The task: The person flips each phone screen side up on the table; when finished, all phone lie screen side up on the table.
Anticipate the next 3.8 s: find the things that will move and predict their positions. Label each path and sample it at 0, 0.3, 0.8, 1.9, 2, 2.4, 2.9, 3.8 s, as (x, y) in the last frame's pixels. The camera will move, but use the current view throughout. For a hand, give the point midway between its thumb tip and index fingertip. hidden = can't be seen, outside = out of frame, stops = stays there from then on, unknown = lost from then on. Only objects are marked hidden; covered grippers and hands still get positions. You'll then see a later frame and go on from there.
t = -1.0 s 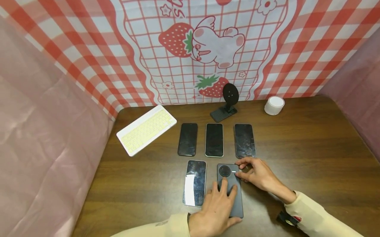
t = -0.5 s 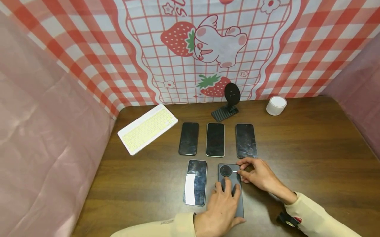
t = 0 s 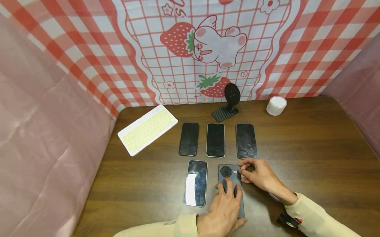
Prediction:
dark gray phone with round camera module: (232, 191) (232, 191) (232, 191) (233, 187) (233, 186) (230, 183) (228, 183) (231, 185)
left hand: (242, 201) (242, 201) (243, 201) (240, 192) (238, 191) (231, 182) (223, 175) (221, 178)

